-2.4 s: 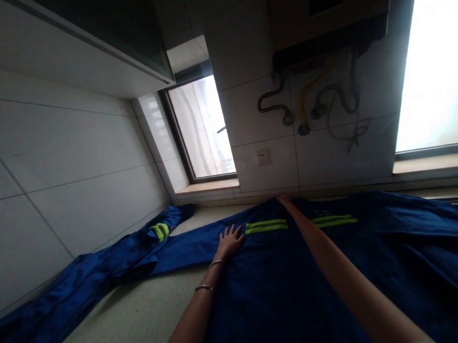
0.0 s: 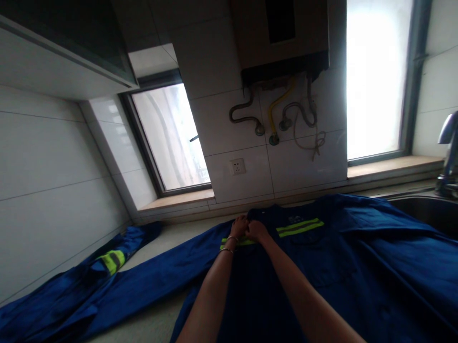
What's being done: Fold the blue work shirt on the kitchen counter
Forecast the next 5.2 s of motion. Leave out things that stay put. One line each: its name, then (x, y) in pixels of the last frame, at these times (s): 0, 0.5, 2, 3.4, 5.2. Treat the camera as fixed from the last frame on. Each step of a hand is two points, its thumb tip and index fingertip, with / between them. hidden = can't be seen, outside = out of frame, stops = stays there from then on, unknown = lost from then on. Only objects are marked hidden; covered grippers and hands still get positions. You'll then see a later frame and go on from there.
blue work shirt with yellow chest stripes: (272, 276) (277, 274) (282, 299) stops
left hand: (247, 224)/(250, 220) (249, 222)/(249, 216) (264, 259)/(258, 244) (264, 258)/(258, 244) unknown
right hand: (247, 229)/(249, 228) (278, 216)/(282, 216) (295, 248)/(299, 235) outside unknown

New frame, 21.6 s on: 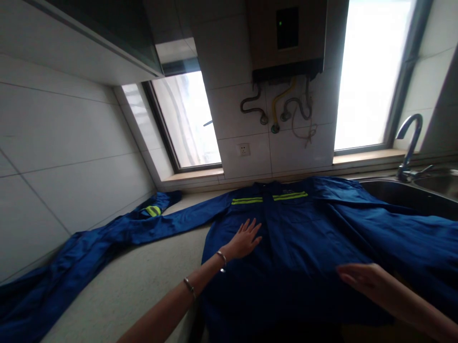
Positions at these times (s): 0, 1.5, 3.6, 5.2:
left hand: (259, 238)/(261, 224) (269, 226)/(269, 216) (224, 214)/(221, 212) (232, 223)/(226, 224)

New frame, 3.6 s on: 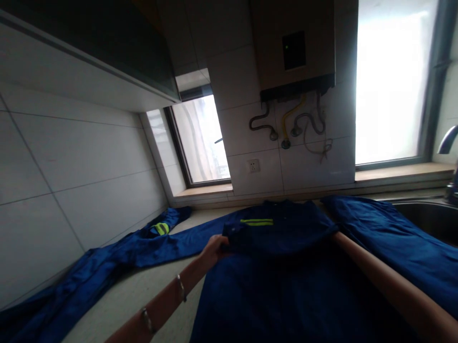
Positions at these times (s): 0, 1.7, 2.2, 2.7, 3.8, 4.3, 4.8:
left hand: (229, 242)/(226, 239) (238, 252)/(232, 251) (229, 254)/(227, 245) (249, 256)/(247, 243) (231, 248)/(224, 249) (230, 241)/(224, 243) (229, 245)/(228, 239)

